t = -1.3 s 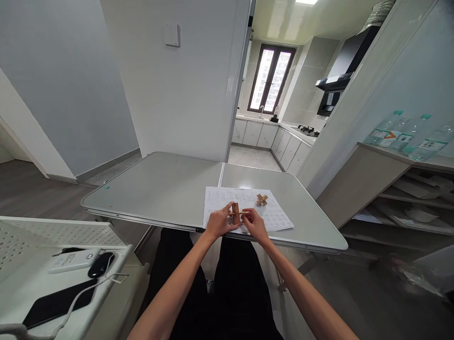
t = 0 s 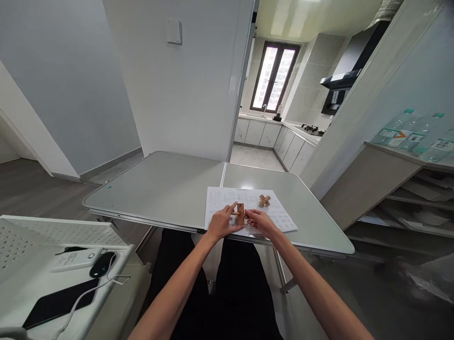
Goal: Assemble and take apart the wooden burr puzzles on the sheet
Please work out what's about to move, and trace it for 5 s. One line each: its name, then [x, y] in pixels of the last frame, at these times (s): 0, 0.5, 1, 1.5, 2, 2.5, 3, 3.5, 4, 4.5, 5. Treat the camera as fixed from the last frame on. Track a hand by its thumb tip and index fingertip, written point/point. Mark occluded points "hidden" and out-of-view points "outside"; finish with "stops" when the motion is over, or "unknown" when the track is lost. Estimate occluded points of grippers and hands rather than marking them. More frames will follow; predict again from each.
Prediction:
flat brown notched wooden piece: hidden hidden hidden hidden hidden [240, 220] [243, 302] outside [275, 315] [236, 213] [234, 214]
flat brown notched wooden piece: [240, 214] [238, 217] [238, 217] [238, 218] [238, 215] [249, 222] [254, 297] [252, 333] [231, 318] [217, 305] [217, 299]
flat brown slotted wooden piece: [240, 215] [239, 217] [239, 217] [238, 216] [240, 214] [253, 221] [268, 308] outside [232, 322] [216, 309] [216, 302]
left hand: [242, 227]/[239, 203] [242, 229]/[239, 207] [242, 230]/[239, 207] [243, 230]/[239, 207] [243, 226]/[239, 204] [259, 244]/[248, 204] outside/[255, 253] outside/[248, 283] outside/[224, 273] [231, 328]/[211, 266] [233, 321]/[212, 262]
right hand: [244, 210]/[244, 214] [242, 213]/[243, 216] [242, 214]/[244, 218] [241, 212]/[243, 216] [240, 211]/[242, 214] [257, 221]/[257, 224] [276, 309]/[265, 308] outside/[258, 330] [284, 334]/[272, 311] [241, 225]/[242, 227] [238, 223]/[242, 219]

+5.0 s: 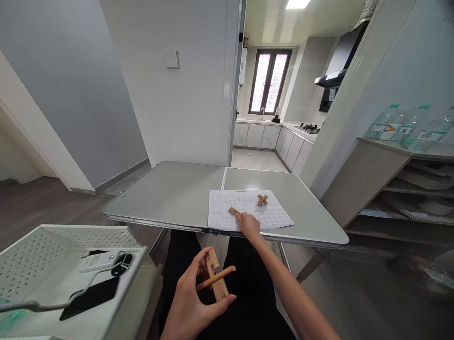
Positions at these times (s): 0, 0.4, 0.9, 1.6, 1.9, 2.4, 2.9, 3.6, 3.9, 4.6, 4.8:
flat brown notched wooden piece: [216, 276] [219, 239] [225, 214] [228, 205] [227, 200] [228, 202] [229, 197] [224, 193] [224, 200] [230, 207] [229, 206]
flat brown slotted wooden piece: [216, 278] [218, 241] [224, 213] [228, 204] [229, 198] [233, 201] [234, 198] [244, 202] [247, 203] [242, 201] [241, 201]
left hand: [229, 292]/[212, 249] [229, 258]/[215, 227] [234, 232]/[223, 211] [234, 224]/[227, 206] [234, 219]/[227, 202] [227, 205]/[230, 209] [230, 201]/[231, 210] [227, 198]/[226, 206] [224, 202]/[225, 209] [227, 208]/[222, 212] [227, 209]/[224, 207]
right hand: [238, 221]/[242, 218] [240, 218]/[242, 216] [235, 212]/[229, 216] [233, 211]/[232, 213] [234, 211]/[232, 213] [236, 219]/[233, 217] [238, 214]/[235, 215] [240, 215]/[238, 218] [254, 205]/[254, 210] [246, 209]/[248, 216] [246, 209]/[247, 215]

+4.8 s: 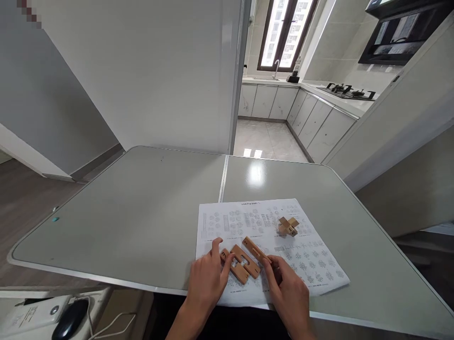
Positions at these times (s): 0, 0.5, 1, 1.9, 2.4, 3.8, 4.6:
flat brown notched wooden piece: [245, 262] [247, 262] [218, 220] [209, 207] stops
flat brown notched wooden piece: [235, 266] hidden hidden [203, 213] stops
flat brown slotted wooden piece: [256, 251] [256, 258] [224, 219] [215, 202] stops
pale notched wooden block: [287, 227] [287, 227] [287, 227] [287, 227] [280, 228] [232, 256] [233, 263]
left hand: [230, 254]/[223, 243] [260, 279]/[261, 252] [224, 222]/[223, 212] [217, 234]/[206, 210] [235, 255]/[235, 231] [235, 266]/[242, 252] [232, 263]/[239, 268]
right hand: [266, 262]/[264, 262] [266, 265]/[259, 258] [265, 265]/[262, 259] [285, 252]/[288, 239] [286, 235]/[285, 234] [243, 276]/[241, 266] [233, 275]/[233, 267]

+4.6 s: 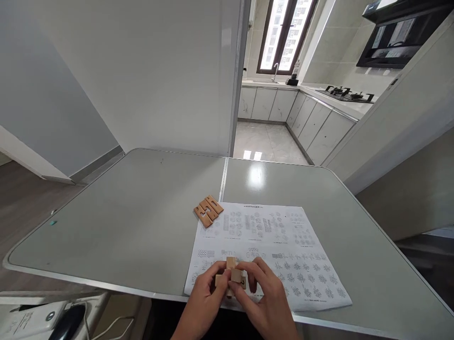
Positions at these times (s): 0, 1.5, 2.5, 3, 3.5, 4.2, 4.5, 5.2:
pale notched wooden block: [233, 268] [200, 241] stops
pale notched wooden block: [231, 281] [199, 268] [201, 287] [208, 261] [210, 236] [206, 237] stops
pale notched wooden block: [236, 277] [200, 263] [197, 292] [205, 296] [192, 253] [193, 246] stops
left hand: [232, 268]/[239, 273] [198, 271]/[199, 261] [200, 290]/[201, 283] [201, 293]/[205, 294] [196, 241]/[189, 240] [188, 238]/[183, 234] [183, 246]/[180, 241] [185, 247]/[182, 243]
right hand: [233, 280]/[233, 273] [209, 247]/[207, 265] [201, 275]/[201, 284] [219, 250]/[219, 267] [218, 241]/[216, 236] [232, 259]/[226, 250] [276, 269]/[271, 266] [281, 277]/[277, 272]

